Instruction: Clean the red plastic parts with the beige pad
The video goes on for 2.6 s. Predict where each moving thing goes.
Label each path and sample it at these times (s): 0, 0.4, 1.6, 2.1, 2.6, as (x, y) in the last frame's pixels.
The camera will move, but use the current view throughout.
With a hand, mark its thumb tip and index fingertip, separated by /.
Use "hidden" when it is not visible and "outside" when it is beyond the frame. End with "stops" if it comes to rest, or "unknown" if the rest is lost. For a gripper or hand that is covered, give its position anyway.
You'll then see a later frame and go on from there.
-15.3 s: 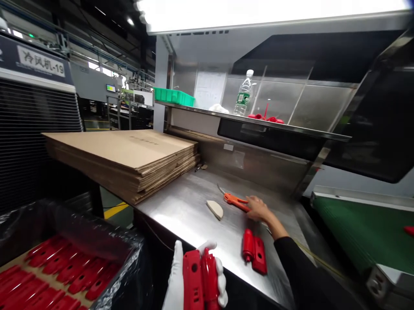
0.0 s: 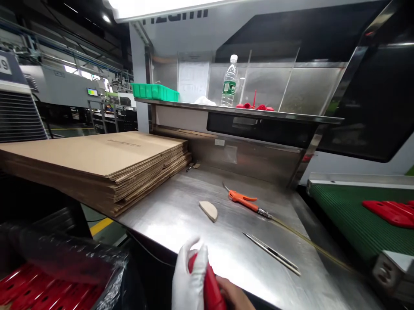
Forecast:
pair of red plastic parts: (210, 288) (188, 272) hidden (187, 308) (183, 296)
beige pad: (208, 210) (208, 210) hidden hidden (222, 235)
left hand: (205, 248)/(199, 245) (167, 239)/(187, 233) unknown

